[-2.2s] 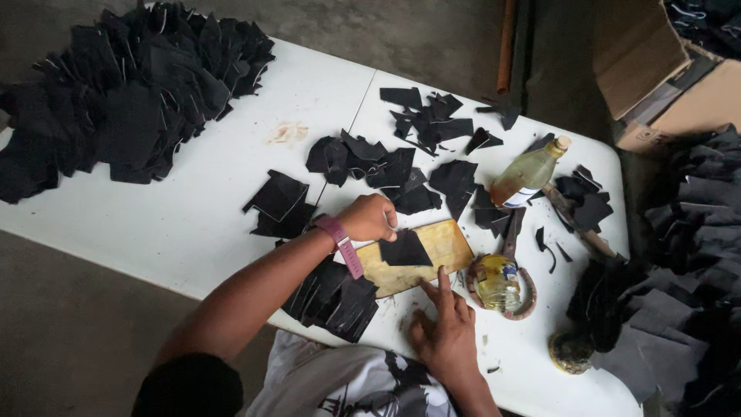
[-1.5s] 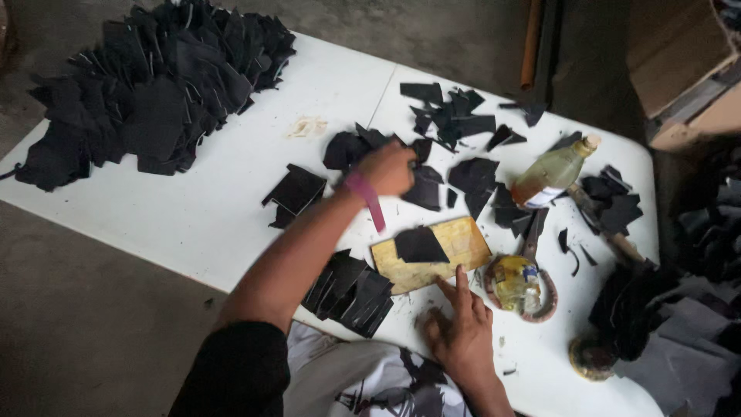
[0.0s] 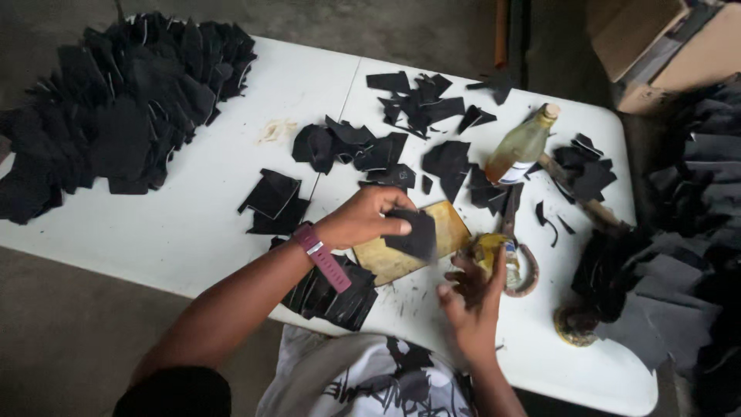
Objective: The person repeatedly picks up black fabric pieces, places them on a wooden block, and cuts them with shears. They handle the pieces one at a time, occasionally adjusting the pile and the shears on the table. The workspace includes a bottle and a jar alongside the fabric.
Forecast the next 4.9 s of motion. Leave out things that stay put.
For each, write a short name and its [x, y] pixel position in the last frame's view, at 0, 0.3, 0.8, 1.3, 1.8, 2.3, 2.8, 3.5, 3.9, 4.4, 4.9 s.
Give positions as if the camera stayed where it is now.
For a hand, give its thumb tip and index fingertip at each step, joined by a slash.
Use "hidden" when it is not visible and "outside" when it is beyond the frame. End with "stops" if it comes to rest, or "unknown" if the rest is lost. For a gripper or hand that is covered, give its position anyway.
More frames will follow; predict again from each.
black fabric piece: [413, 234] [425, 237] [403, 236] [406, 239] [426, 230] [435, 234] [314, 215] [279, 269] stops
black fabric piece: [271, 193] [271, 193] [271, 193] [271, 193] [271, 193] [271, 193] [271, 193] [271, 193] [278, 194] [333, 199] [405, 232]
left hand: [407, 229]/[416, 214] [404, 240]/[406, 215] [392, 220]/[394, 211] [396, 226]/[391, 216] [410, 232]/[419, 206] [420, 242]/[434, 208] [302, 214]/[304, 202] [269, 249]/[267, 226] [274, 194]/[262, 182] [324, 185]/[328, 178] [398, 224]/[400, 214]
right hand: [444, 288]/[504, 247] [429, 256]/[479, 218] [442, 297]/[486, 249] [437, 303]/[476, 253] [439, 299]/[479, 243] [435, 297]/[447, 249] [482, 315]/[503, 273] [512, 319]/[519, 290] [507, 315]/[516, 288] [500, 298]/[511, 282] [493, 293]/[504, 292]

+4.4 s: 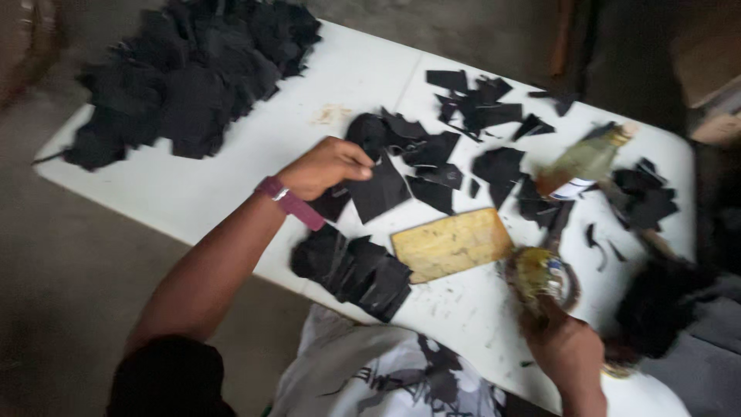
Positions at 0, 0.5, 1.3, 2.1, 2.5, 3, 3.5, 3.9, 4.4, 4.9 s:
black fabric piece: [377, 190] [441, 234] [439, 236] [455, 249] [471, 269] [463, 266] [457, 263] [453, 259] [441, 256] [445, 257]
left hand: [366, 175]/[371, 169] [433, 224]/[435, 214] [428, 229]/[424, 218] [441, 240]/[451, 221] [471, 275]/[492, 253] [459, 271]/[486, 240] [455, 268]/[483, 236] [451, 262]/[477, 229] [435, 260]/[455, 226] [440, 261]/[462, 226]
right hand: [527, 316]/[541, 301] [521, 309]/[533, 310] [538, 328]/[550, 309] [480, 250]/[525, 214] [525, 249]/[557, 218] [497, 293]/[509, 251] [487, 297]/[511, 248] [468, 323]/[477, 279] [503, 311]/[520, 298] [516, 324]/[532, 298]

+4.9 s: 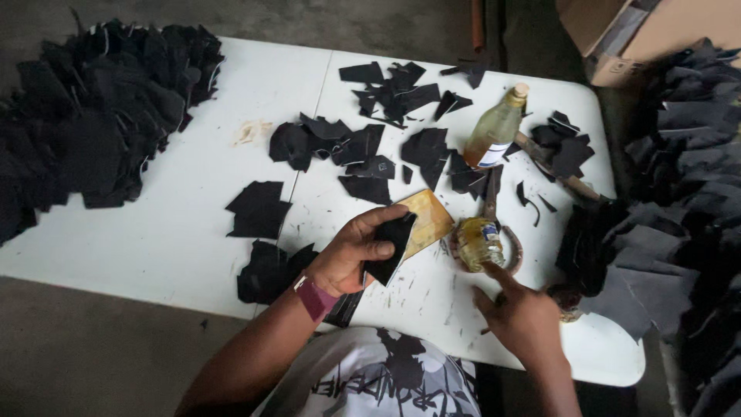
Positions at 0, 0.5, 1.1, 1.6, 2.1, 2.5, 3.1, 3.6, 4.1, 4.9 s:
black fabric piece: [390, 247] [403, 244] [402, 257] [402, 262] [335, 215] [256, 239] [256, 276] stops
black fabric piece: [257, 207] [257, 207] [257, 207] [257, 207] [257, 207] [257, 207] [264, 204] [272, 187] [335, 200] [393, 232]
left hand: [389, 252]/[404, 213] [404, 254]/[418, 209] [400, 263]/[420, 220] [400, 268]/[421, 226] [328, 214]/[318, 162] [253, 258]/[245, 256] [263, 211]/[244, 183] [274, 183]/[255, 172] [325, 188]/[323, 176] [384, 216]/[387, 207]
right hand: [477, 292]/[487, 263] [419, 343]/[410, 299] [432, 298]/[432, 252] [434, 301]/[432, 249] [476, 325]/[485, 278] [472, 303]/[490, 255] [516, 305]/[521, 276] [481, 285]/[490, 261] [481, 276]/[485, 268] [465, 316]/[477, 270]

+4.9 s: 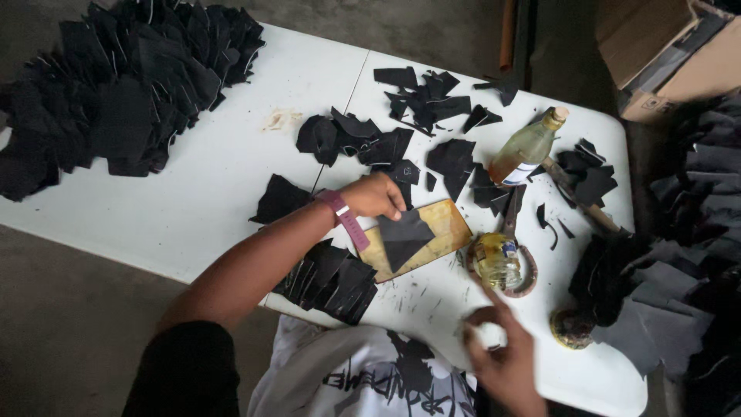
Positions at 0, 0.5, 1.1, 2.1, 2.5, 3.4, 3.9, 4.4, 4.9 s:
black fabric piece: [404, 237] [407, 240] [409, 237] [406, 239] [412, 236] [436, 230] [438, 247] [440, 235] [407, 223]
left hand: [396, 220]/[400, 211] [398, 221]/[401, 212] [398, 220]/[397, 213] [397, 229]/[397, 213] [404, 223]/[404, 211] [418, 251]/[433, 225] [417, 263]/[436, 238] [418, 254]/[435, 231] [388, 242]/[404, 218]
right hand: [467, 329]/[484, 286] [421, 316]/[438, 265] [420, 315]/[437, 261] [410, 310]/[420, 253] [434, 275]/[494, 234] [444, 305]/[469, 257] [470, 274]/[498, 221] [434, 318]/[445, 273] [471, 302]/[487, 280]

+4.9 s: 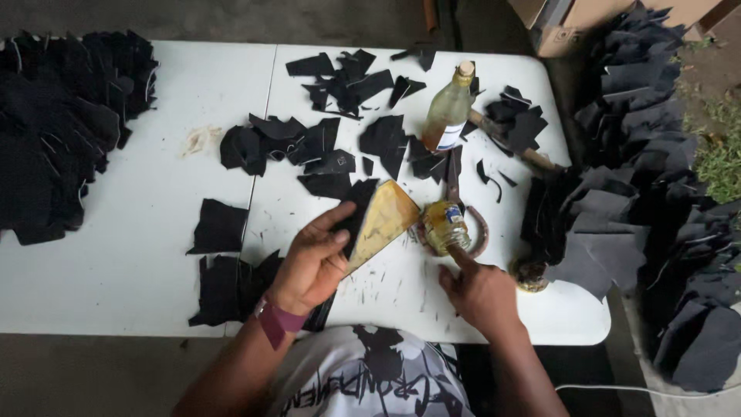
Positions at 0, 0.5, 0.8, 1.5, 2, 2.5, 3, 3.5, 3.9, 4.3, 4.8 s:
black fabric piece: [357, 212] [374, 221] [393, 227] [397, 235] [394, 241] [384, 252] [221, 272] [215, 292] stops
black fabric piece: [219, 227] [219, 227] [219, 227] [219, 227] [219, 227] [219, 227] [219, 227] [219, 227] [231, 221] [245, 192] [313, 194]
left hand: [343, 236]/[353, 208] [362, 241]/[371, 214] [379, 252]/[389, 223] [379, 260]/[393, 229] [383, 269]/[396, 235] [368, 249]/[368, 217] [212, 287]/[217, 280] [237, 328]/[226, 291] [246, 231]/[213, 219] [255, 199]/[233, 178] [325, 202]/[325, 179]
right hand: [442, 271]/[452, 246] [441, 263]/[453, 243] [427, 321]/[433, 260] [406, 301]/[401, 260] [460, 235]/[477, 183] [408, 259]/[446, 178] [456, 256]/[505, 187] [457, 273]/[490, 211] [490, 283]/[492, 255] [462, 276]/[465, 245] [453, 263]/[460, 251]

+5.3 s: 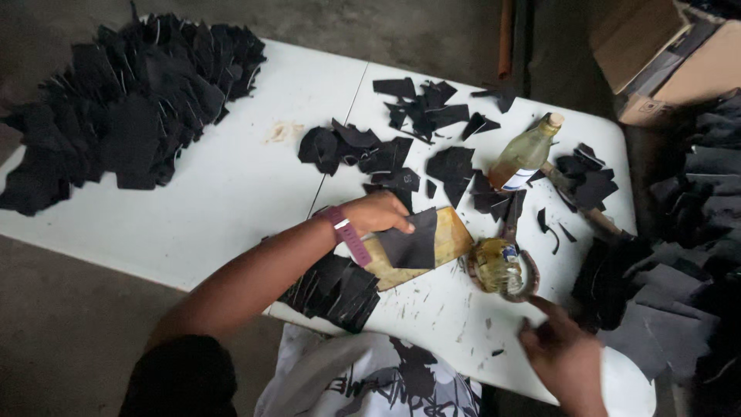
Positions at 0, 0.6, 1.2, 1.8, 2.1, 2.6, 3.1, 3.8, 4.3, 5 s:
black fabric piece: [410, 240] [409, 237] [437, 240] [441, 236] [443, 244] [443, 248] [446, 243] [435, 244] [451, 255] [446, 266]
left hand: [409, 231]/[409, 228] [405, 233]/[401, 220] [418, 247]/[430, 231] [429, 250]/[441, 232] [435, 252]/[442, 235] [431, 258]/[443, 240] [439, 252]/[448, 237] [428, 250]/[435, 235] [440, 263]/[452, 248] [430, 276]/[440, 260]
right hand: [520, 325]/[530, 295] [429, 298]/[446, 234] [469, 267]/[519, 228] [502, 271]/[528, 228] [445, 306]/[466, 258] [450, 304]/[463, 256] [439, 323]/[447, 286] [480, 310]/[493, 282] [468, 330]/[490, 279] [486, 298]/[510, 250]

